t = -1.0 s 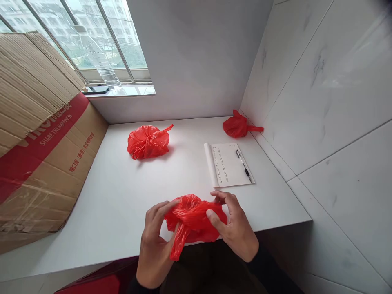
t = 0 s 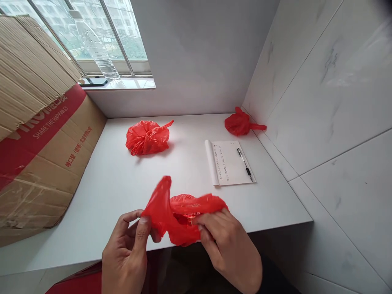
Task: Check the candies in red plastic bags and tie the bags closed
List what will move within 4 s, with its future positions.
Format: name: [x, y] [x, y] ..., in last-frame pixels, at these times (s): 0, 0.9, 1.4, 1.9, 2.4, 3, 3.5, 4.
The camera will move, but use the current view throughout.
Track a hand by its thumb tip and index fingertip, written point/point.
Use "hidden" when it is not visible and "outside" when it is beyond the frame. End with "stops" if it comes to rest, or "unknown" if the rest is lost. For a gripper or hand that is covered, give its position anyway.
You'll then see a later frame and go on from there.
red plastic bag of candies: [186, 218] [194, 220] [192, 223] [196, 220] [196, 220] [204, 214] [192, 230] [183, 227]
left hand: [153, 217]/[149, 217] [184, 224]/[160, 198] [166, 212]/[164, 210] [169, 222]/[158, 226] [173, 214]/[171, 208] [184, 214]/[170, 213] unknown
right hand: [206, 228]/[195, 227] [201, 229]/[189, 214] [205, 224]/[200, 221] [217, 208]/[213, 206] [214, 211]/[208, 208] [193, 227]/[195, 211] [209, 215]/[208, 217] [197, 211]/[195, 206]

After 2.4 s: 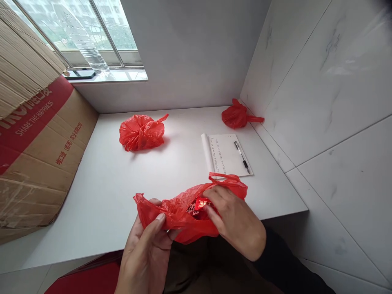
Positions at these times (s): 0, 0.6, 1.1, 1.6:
red plastic bag of candies: [191, 214] [199, 208] [188, 224] [179, 222]
left hand: [166, 210]/[164, 204] [177, 209]/[164, 208] unknown
right hand: [210, 205]/[203, 202] [188, 221]/[190, 205] [205, 209]/[205, 210] [193, 206]/[191, 201]

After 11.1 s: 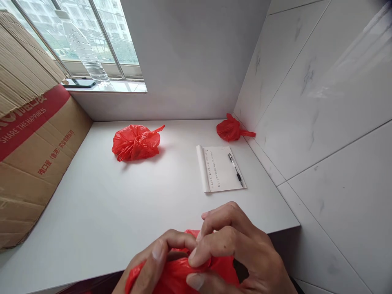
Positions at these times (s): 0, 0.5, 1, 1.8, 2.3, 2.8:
red plastic bag of candies: [187, 271] [194, 264] [192, 269] [176, 276] [179, 272] [174, 229]
right hand: [189, 288]/[190, 272] outside/[178, 256] [190, 233]/[184, 234] [175, 258]/[169, 251] [203, 230]/[209, 238] [226, 190]/[225, 202]

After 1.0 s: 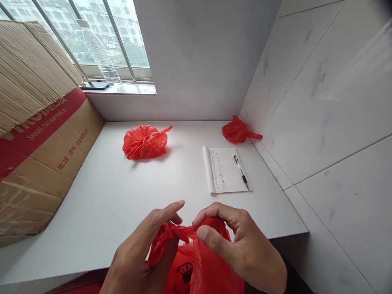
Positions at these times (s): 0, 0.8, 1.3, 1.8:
red plastic bag of candies: [199, 263] [183, 269] [188, 264] [181, 225]
left hand: [173, 235]/[182, 208] [165, 243]/[158, 235] [140, 244]/[134, 255] [143, 229]/[141, 215]
right hand: [197, 228]/[192, 229] [183, 251]/[177, 245] [211, 226]/[216, 233] [232, 190]/[231, 201]

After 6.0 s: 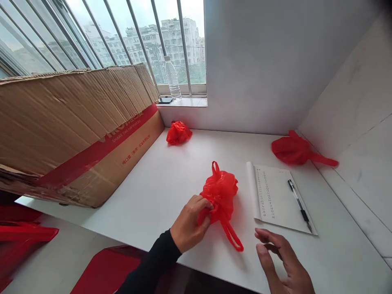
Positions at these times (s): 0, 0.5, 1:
red plastic bag of candies: [219, 196] [229, 234] [233, 242]
left hand: [204, 215]/[212, 214] [190, 227]/[197, 220] [193, 222]/[196, 214]

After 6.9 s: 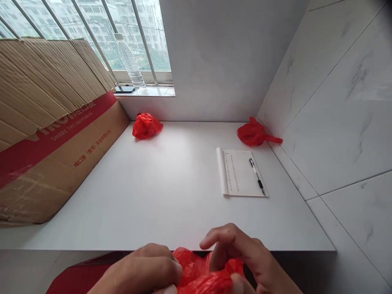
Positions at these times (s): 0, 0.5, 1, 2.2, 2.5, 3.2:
red plastic bag of candies: hidden hidden [210, 213] [161, 119] stops
red plastic bag of candies: [252, 134] [252, 134] [252, 134] [252, 134] [252, 134] [204, 182]

